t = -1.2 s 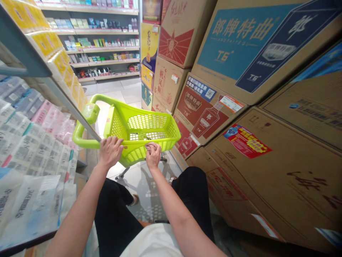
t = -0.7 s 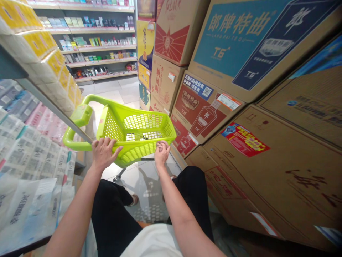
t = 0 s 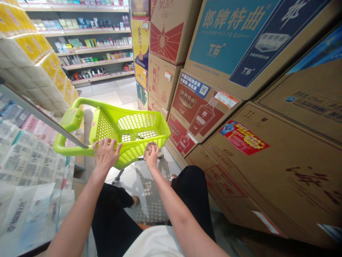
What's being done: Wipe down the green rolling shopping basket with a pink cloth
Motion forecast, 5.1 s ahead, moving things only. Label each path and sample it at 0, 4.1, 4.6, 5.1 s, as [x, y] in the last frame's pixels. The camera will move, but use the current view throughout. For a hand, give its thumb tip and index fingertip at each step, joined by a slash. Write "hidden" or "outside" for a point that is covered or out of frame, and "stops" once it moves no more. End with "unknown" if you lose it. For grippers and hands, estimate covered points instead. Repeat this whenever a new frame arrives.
pink cloth: [150, 148] [149, 155] [148, 154] [148, 152]
left hand: [121, 145]/[118, 143] [132, 148]/[136, 145] [122, 151]/[127, 141] [123, 150]/[127, 142]

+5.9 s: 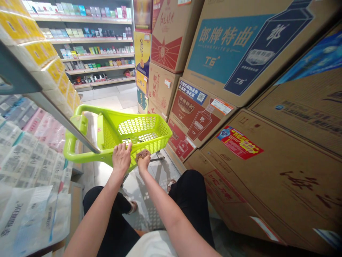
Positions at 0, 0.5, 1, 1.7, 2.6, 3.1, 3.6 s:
green rolling shopping basket: [126, 136] [123, 139] [125, 137] [126, 135] [123, 137] [119, 136] [115, 136]
pink cloth: [142, 155] [138, 159] [137, 162] [131, 154] [131, 154] [131, 153] [122, 160]
left hand: [129, 151]/[131, 146] [114, 152]/[114, 154] [122, 149]/[121, 152] [125, 147]/[124, 152] [106, 149]/[104, 141] [107, 154]/[104, 153] [106, 152]/[106, 155]
right hand: [140, 156]/[144, 153] [137, 158]/[140, 156] [134, 159]/[138, 157] [129, 159]/[130, 153] unknown

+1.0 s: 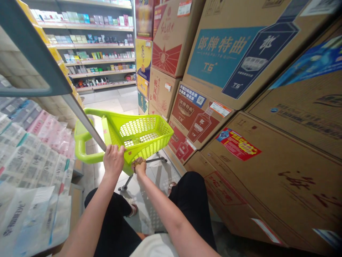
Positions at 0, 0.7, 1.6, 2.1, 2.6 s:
green rolling shopping basket: [127, 138] [128, 136] [125, 137] [122, 137] [118, 136]
pink cloth: [138, 162] [133, 155] [133, 154] [133, 154] [124, 160]
left hand: [124, 149]/[123, 152] [127, 147]/[126, 152] [109, 149]/[107, 141] [110, 153]/[106, 153] [109, 152]/[109, 155]
right hand: [136, 159]/[139, 157] [131, 160]/[131, 154] unknown

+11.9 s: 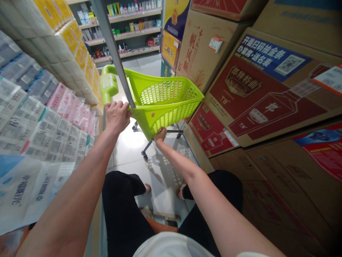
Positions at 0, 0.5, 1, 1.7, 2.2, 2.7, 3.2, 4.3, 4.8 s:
green rolling shopping basket: [150, 101] [150, 101] [149, 101] [148, 111] [146, 109] [145, 110] [144, 111] [137, 117] [130, 118]
pink cloth: hidden [160, 135] [142, 128] [153, 118] [148, 118] [145, 119] [151, 116] [172, 117] [173, 89]
left hand: [131, 111]/[130, 109] [133, 112]/[131, 111] [134, 113]/[133, 114] [139, 127]/[138, 120] [137, 132]/[125, 131] [141, 136]/[132, 133] [145, 137]/[135, 136] [163, 145]/[156, 138] [139, 139]/[133, 128]

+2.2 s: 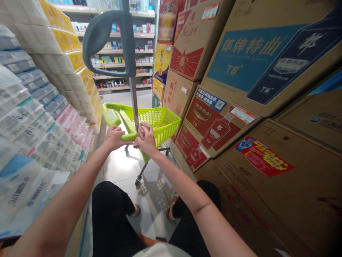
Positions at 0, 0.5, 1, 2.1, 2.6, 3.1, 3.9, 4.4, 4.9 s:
green rolling shopping basket: [141, 126] [140, 126] [140, 127] [135, 130] [129, 131] [130, 132] [133, 133] [137, 133] [140, 133]
pink cloth: [142, 132] [140, 131] [144, 130] [159, 132] [158, 114] [164, 102] [159, 115] [173, 98] [181, 85]
left hand: [133, 142]/[124, 141] [136, 145]/[129, 143] [139, 146]/[132, 145] [152, 151]/[147, 146] [134, 147]/[130, 139] [138, 148]/[134, 138] [142, 149]/[135, 134] [150, 147]/[143, 134] [154, 146]/[148, 134]
right hand: [140, 139]/[139, 129] [141, 127]/[142, 117] [141, 130]/[144, 126] [154, 133]/[156, 131] [152, 117]/[155, 113] [158, 103]/[161, 101] [164, 121]/[156, 115] [168, 108]/[162, 100] [176, 93]/[169, 93]

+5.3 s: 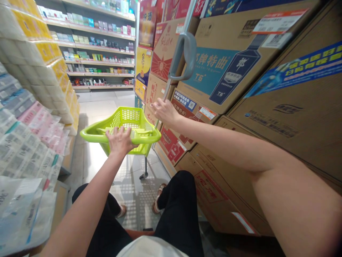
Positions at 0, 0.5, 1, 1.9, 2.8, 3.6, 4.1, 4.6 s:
green rolling shopping basket: [125, 130] [123, 130] [125, 130] [129, 131] [119, 130] [115, 130] [117, 129] [118, 129]
pink cloth: [155, 106] [156, 129] [157, 128] [160, 134] [147, 133] [156, 127] [155, 133] [146, 144]
left hand: [138, 142]/[131, 130] [136, 142]/[130, 131] [141, 141]/[133, 131] [141, 141]/[127, 133] [134, 139]/[118, 135] stops
right hand: [155, 111]/[150, 111] [163, 137]/[152, 134] [161, 134]/[155, 131] [162, 140]/[155, 134] [150, 139]/[143, 131] [157, 135]/[153, 123] [156, 136]/[155, 126] [149, 140]/[158, 134]

